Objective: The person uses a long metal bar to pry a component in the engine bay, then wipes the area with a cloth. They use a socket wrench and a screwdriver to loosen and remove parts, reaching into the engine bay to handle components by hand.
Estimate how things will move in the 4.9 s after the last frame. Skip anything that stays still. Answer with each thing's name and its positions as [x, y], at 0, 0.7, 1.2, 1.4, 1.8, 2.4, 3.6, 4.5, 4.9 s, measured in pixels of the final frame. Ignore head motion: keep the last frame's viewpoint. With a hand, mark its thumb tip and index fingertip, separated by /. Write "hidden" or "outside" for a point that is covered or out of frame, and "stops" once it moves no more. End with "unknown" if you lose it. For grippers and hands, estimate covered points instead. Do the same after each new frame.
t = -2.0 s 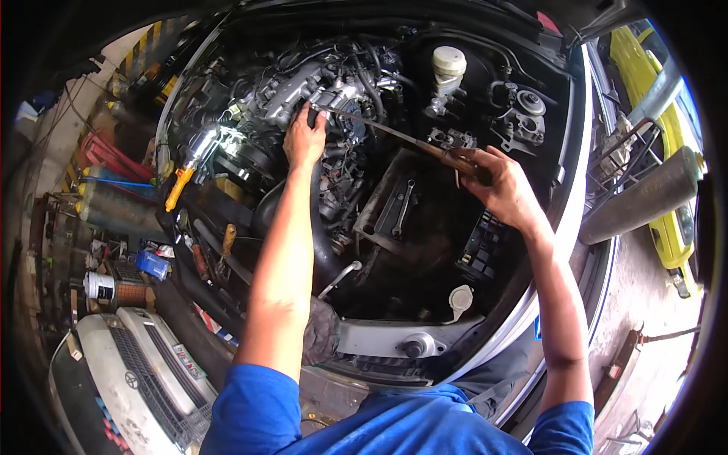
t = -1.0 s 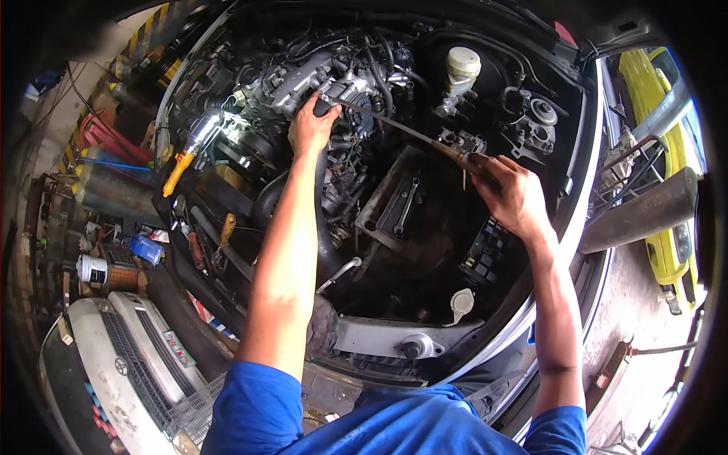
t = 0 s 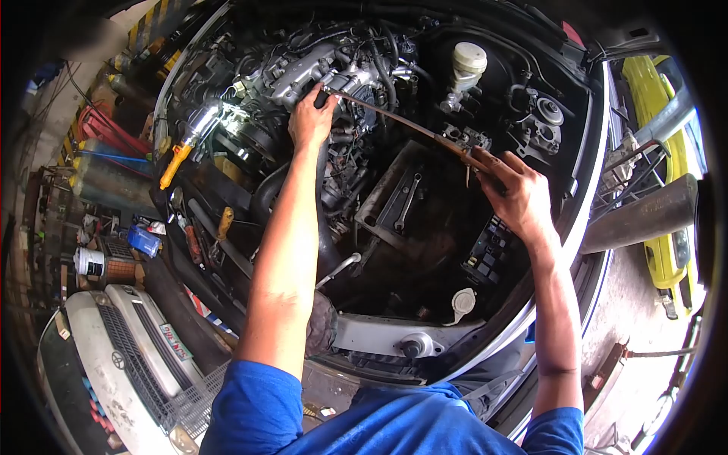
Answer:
long screwdriver with amber handle: [427, 132] [423, 129] [420, 137] [430, 144] [440, 148] [422, 134] [416, 134] [422, 138] [432, 141]
left hand: [338, 94]/[320, 82] [342, 97]/[320, 82] [343, 98]/[321, 83] [344, 100]/[321, 82] [342, 100]/[318, 83] [342, 98]/[320, 83] [342, 96]/[319, 84] [343, 107]/[315, 81] [422, 140]/[418, 98]
right hand: [483, 178]/[477, 148] [479, 173]/[475, 145] [470, 175]/[471, 173] [472, 176]/[469, 171] [483, 173]/[467, 169] [484, 180]/[478, 157] [473, 180]/[464, 148] [485, 192]/[478, 157] [486, 185]/[476, 159]

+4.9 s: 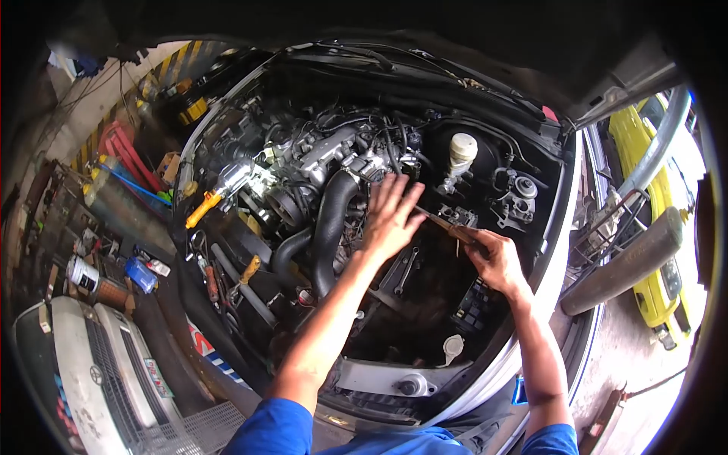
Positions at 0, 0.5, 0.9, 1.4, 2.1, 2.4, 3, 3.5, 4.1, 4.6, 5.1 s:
long screwdriver with amber handle: [430, 216] [404, 200] [409, 205] [407, 202] [411, 201] [412, 202] [419, 205] [416, 207] [416, 205] [410, 206] [416, 202]
left hand: [422, 216]/[422, 184] [437, 227]/[445, 216] [458, 227]/[450, 230] [452, 239]/[445, 230] [458, 236]/[453, 225] [458, 234]/[454, 224] [458, 232]/[461, 218] [463, 240]/[461, 234] [458, 242]/[456, 228] [446, 235]/[456, 223] [459, 229]/[463, 219]
right hand: [470, 248]/[462, 229] [466, 245]/[468, 228] [462, 250]/[462, 234] [477, 230]/[465, 236] [475, 256]/[466, 230] [476, 254]/[465, 228] [472, 251]/[466, 229] [463, 244]/[474, 235] [474, 234]/[470, 235] [468, 250]/[468, 231] [474, 244]/[474, 225]

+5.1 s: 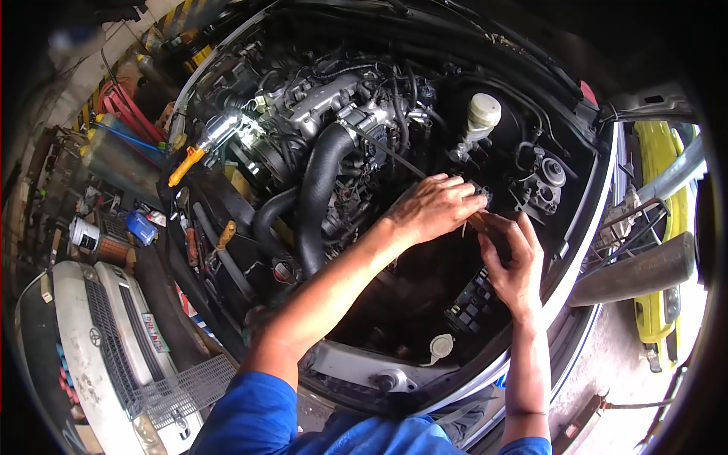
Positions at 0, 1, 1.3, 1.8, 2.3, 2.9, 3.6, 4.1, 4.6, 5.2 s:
long screwdriver with amber handle: [419, 173] [420, 170] [422, 163] [415, 162] [405, 159] [408, 157] [412, 160] [411, 160] [407, 164] [421, 171]
left hand: [469, 212]/[475, 201] [469, 203]/[475, 193] [480, 197]/[479, 187] [468, 209]/[462, 204] [467, 217]/[468, 194] [475, 216]/[473, 185] [477, 215]/[477, 185] [476, 215]/[477, 184] [465, 221]/[470, 192] [479, 214]/[482, 197]
right hand: [484, 239]/[489, 216] [484, 235]/[489, 212] [490, 217]/[493, 200] [496, 206]/[490, 211] [499, 221]/[496, 210] [495, 228]/[497, 205] [499, 228]/[501, 203] [498, 229]/[500, 204] [487, 238]/[490, 212] [484, 226]/[487, 210]

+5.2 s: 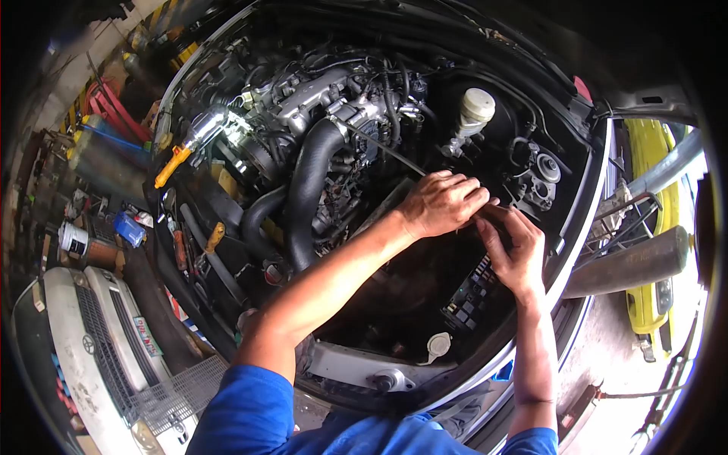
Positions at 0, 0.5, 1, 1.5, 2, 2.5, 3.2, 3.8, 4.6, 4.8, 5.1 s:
left hand: [475, 212]/[478, 194] [479, 209]/[476, 198] [482, 207]/[475, 199] [474, 210]/[473, 198] [476, 215]/[469, 203] [468, 197]/[478, 185] [465, 201]/[475, 188] [465, 203]/[474, 187] [464, 203]/[472, 185] [466, 203]/[472, 185] [476, 214]/[474, 201]
right hand: [482, 225]/[485, 208] [482, 225]/[483, 210] [482, 226]/[484, 210] [483, 218]/[485, 208] [496, 203]/[487, 211] [505, 210]/[498, 200] [488, 224]/[490, 205] [488, 226]/[489, 203] [486, 230]/[488, 201] [484, 231]/[488, 203] [478, 232]/[484, 217]

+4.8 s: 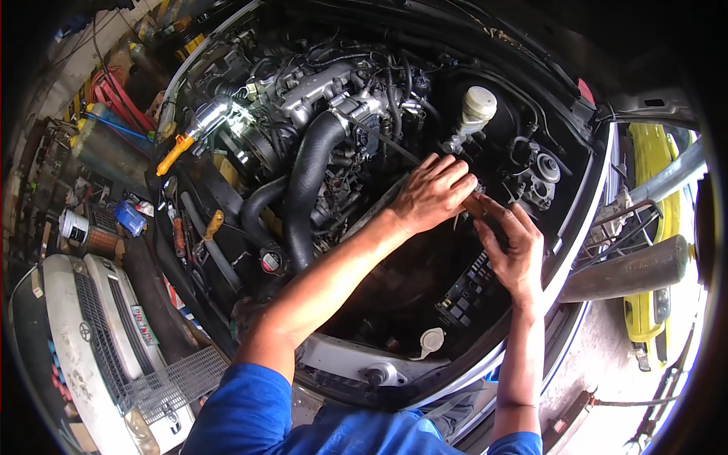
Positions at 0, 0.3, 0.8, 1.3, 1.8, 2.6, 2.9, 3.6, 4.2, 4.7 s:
left hand: [463, 198]/[470, 180] [474, 210]/[472, 197] [460, 218]/[455, 212] [461, 223]/[473, 196] [459, 208]/[466, 189] [462, 206]/[463, 192] [460, 202]/[462, 192] stops
right hand: [481, 226]/[485, 198] [474, 227]/[480, 212] [478, 220]/[478, 217] [495, 213]/[482, 214] [482, 234]/[482, 211] [487, 238]/[478, 210] [485, 240]/[474, 211] stops

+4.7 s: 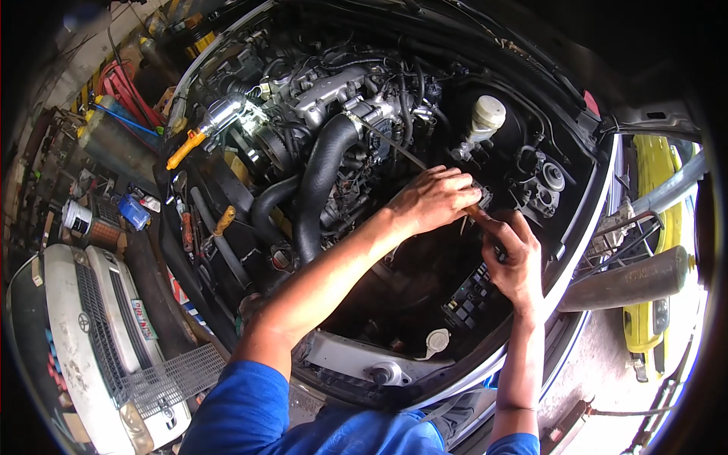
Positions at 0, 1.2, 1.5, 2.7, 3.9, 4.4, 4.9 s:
left hand: [465, 207]/[470, 196] [466, 206]/[471, 196] [466, 207]/[471, 197] [471, 218]/[469, 206] [476, 232]/[473, 204] [468, 225]/[470, 203] [469, 225]/[470, 205]
right hand: [491, 243]/[481, 217] [492, 241]/[482, 215] [492, 240]/[481, 213] [472, 237]/[481, 217] [493, 230]/[496, 212] [483, 239]/[486, 207] [486, 241]/[487, 209]

